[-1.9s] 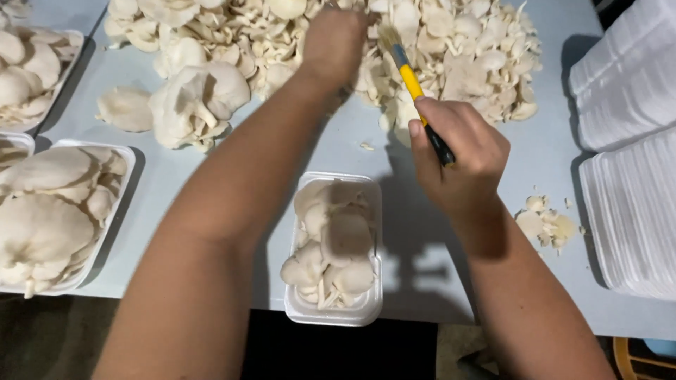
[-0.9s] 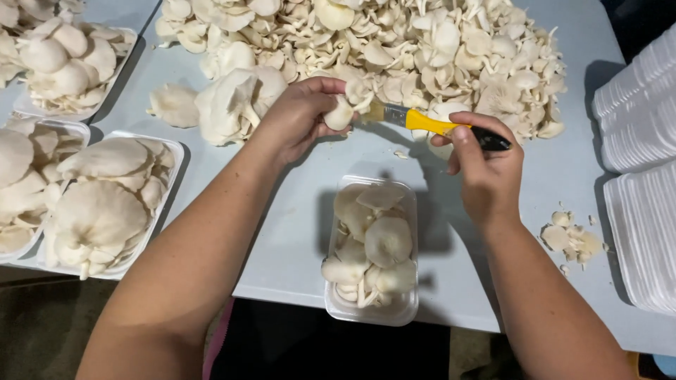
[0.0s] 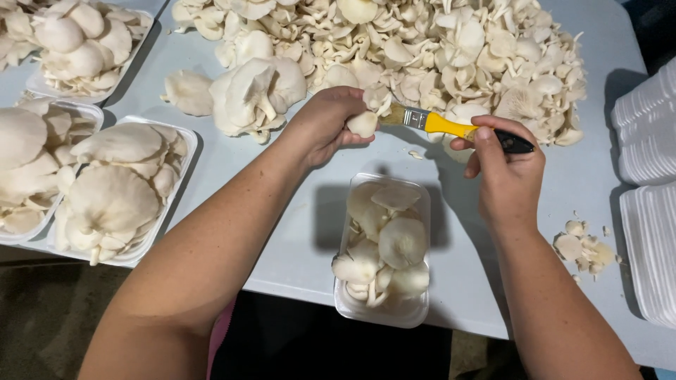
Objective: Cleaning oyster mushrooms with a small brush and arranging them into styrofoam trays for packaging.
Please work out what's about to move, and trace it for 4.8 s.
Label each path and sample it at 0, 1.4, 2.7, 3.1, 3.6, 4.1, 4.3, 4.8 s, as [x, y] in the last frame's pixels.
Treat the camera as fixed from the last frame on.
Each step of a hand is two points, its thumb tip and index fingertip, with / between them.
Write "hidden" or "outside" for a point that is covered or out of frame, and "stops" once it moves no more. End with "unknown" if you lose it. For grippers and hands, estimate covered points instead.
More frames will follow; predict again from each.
small oyster mushroom cluster: [370, 112] [363, 101] [360, 101] [361, 106] stops
left hand: [363, 105]/[371, 100] [368, 103]/[369, 83] [367, 111]/[372, 85] [363, 108]/[369, 77] [362, 113]/[369, 82] stops

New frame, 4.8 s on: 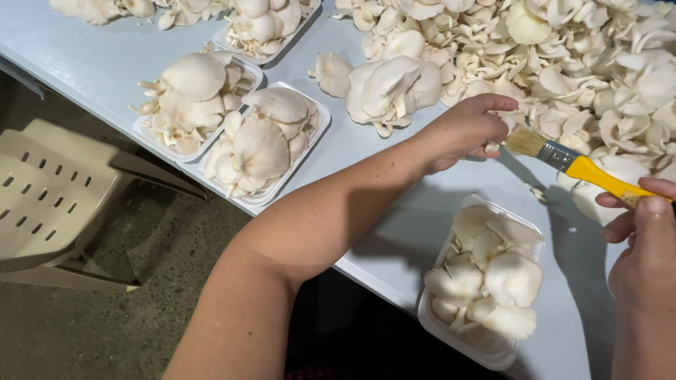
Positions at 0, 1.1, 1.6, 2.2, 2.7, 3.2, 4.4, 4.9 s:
yellow and black brush: [598, 177] [594, 177] [628, 175] [608, 180] [630, 178] [619, 181] [654, 180] [626, 175]
left hand: [501, 133]/[518, 108] [504, 138]/[512, 113] [490, 128]/[508, 111] [489, 140]/[510, 117] [513, 123]/[510, 113] [484, 133]/[508, 107] [495, 329]/[537, 333] [495, 352]/[540, 334]
right hand: [654, 202]/[642, 183] [652, 202]/[639, 182] outside [653, 200]/[643, 187] [658, 203]/[665, 188] [649, 206]/[652, 189] outside [645, 195]/[654, 180]

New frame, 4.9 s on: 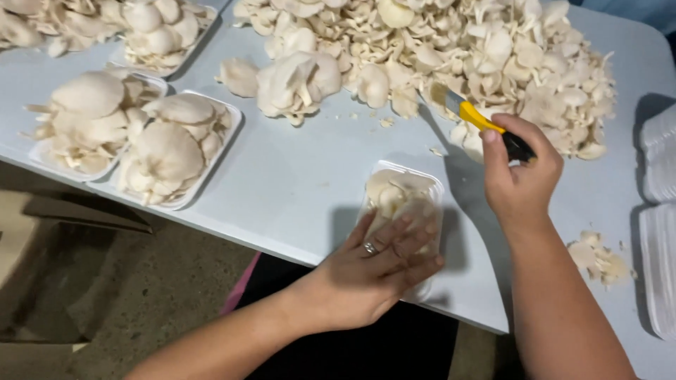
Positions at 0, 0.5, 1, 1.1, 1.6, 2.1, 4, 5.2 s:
yellow and black brush: [477, 118] [479, 118] [477, 118] [477, 118] [477, 120] [481, 117] [460, 139] [522, 112]
left hand: [409, 288]/[437, 261] [396, 279]/[402, 246] [373, 262]/[361, 202] [365, 271]/[353, 209] [360, 269]/[339, 197] [373, 256]/[337, 269] unknown
right hand: [493, 130]/[497, 118] [493, 131]/[497, 119] [492, 133]/[496, 119] [492, 134]/[496, 121] [491, 134]/[494, 122] [495, 132]/[499, 120] [457, 164]/[460, 148] [550, 117]/[543, 114]

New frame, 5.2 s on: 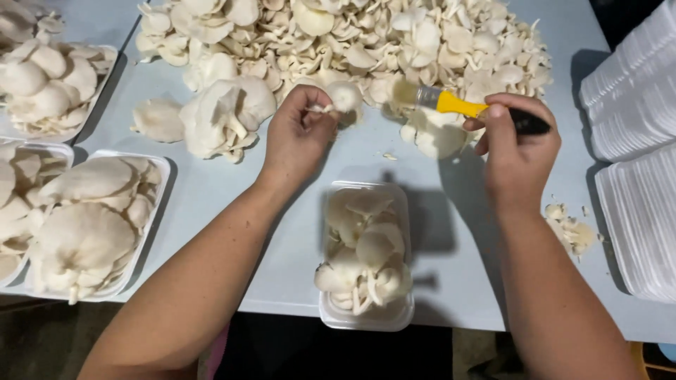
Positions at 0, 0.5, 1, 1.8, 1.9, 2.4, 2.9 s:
yellow and black brush: [461, 107] [420, 125] [419, 125] [390, 165] [380, 161] [427, 133] [451, 116]
single oyster mushroom with stem: [340, 101] [337, 118] [334, 116] [339, 117] [340, 118] [334, 119] [332, 150]
left hand: [332, 117]/[329, 111] [316, 100]/[314, 106] [315, 101]/[312, 107] [317, 102]/[321, 107] [317, 102]/[322, 108] [318, 101]/[311, 115] [349, 151]/[341, 152]
right hand: [490, 108]/[482, 106] [468, 122]/[457, 117] [444, 136]/[442, 126] [412, 174]/[407, 167] [405, 177]/[403, 169] [461, 143]/[452, 135] [479, 126]/[476, 117]

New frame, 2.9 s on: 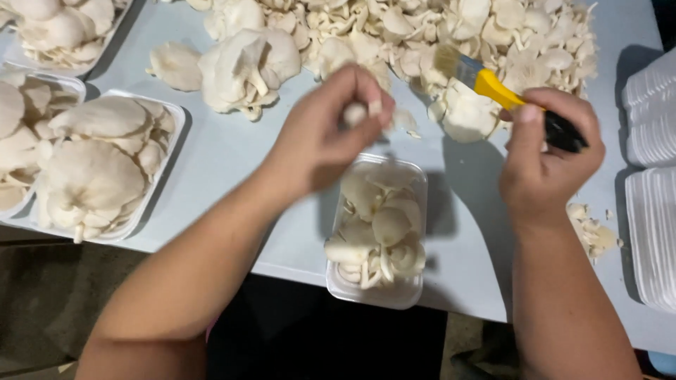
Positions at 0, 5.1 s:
single oyster mushroom with stem: [368, 114] [390, 236]
left hand: [386, 118]/[378, 118] [346, 235]/[334, 189]

